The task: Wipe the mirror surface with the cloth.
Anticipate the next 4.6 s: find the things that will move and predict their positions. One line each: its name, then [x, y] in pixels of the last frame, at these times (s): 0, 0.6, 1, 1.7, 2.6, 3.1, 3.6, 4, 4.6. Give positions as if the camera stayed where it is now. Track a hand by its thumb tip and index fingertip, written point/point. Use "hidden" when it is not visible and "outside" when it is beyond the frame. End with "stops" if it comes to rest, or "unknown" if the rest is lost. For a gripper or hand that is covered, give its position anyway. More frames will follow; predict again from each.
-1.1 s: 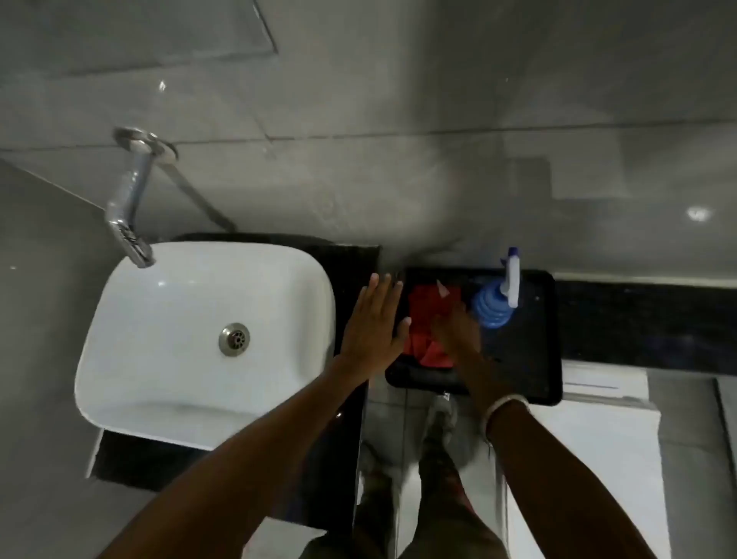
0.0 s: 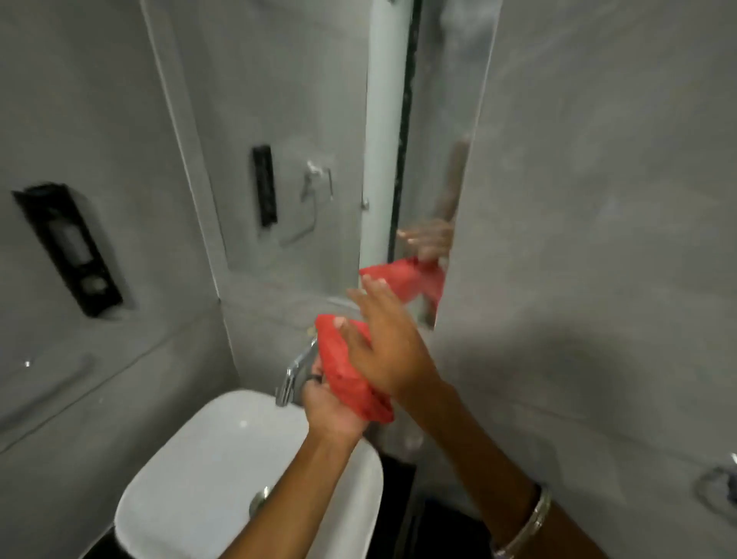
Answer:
red cloth: [350, 369] outside outside outside [407, 316] [443, 27] outside outside outside
left hand: [335, 350]/[355, 334] outside outside outside [415, 335]/[440, 323] [493, 65]/outside outside outside outside
right hand: [343, 323]/[347, 297] outside outside [556, 16]/outside [508, 193]/[538, 139] [529, 43]/outside outside [511, 0]/outside [507, 9]/outside

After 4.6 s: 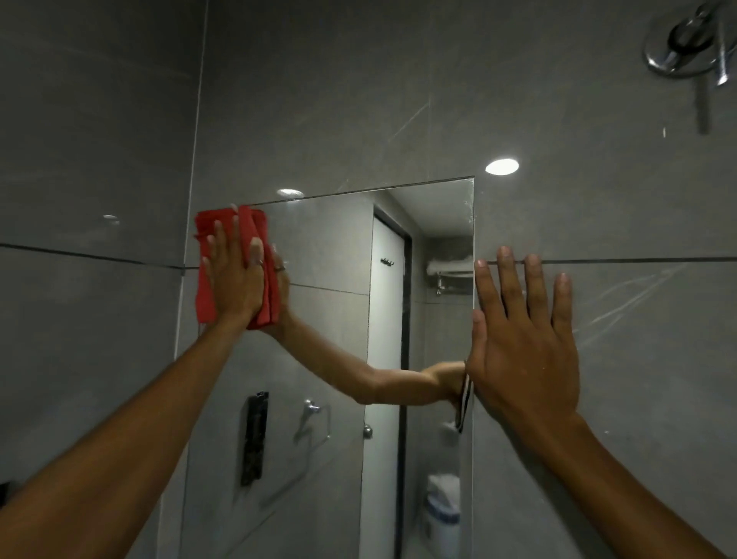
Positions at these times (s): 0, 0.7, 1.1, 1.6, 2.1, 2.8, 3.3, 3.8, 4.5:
red cloth: [234, 267] [230, 436] [205, 454] [277, 515] outside [438, 245] [270, 244] [269, 381] [451, 455]
left hand: [252, 241]/[228, 218] [244, 417]/[212, 395] [217, 442]/[186, 422] unknown
right hand: [478, 313]/[497, 257] [492, 442]/[501, 385] [491, 465]/[503, 410] [489, 501]/[494, 446] [496, 500]/[492, 443] [497, 335]/[509, 285] [472, 330]/[493, 278] [473, 344]/[492, 291] [504, 506]/[494, 482]

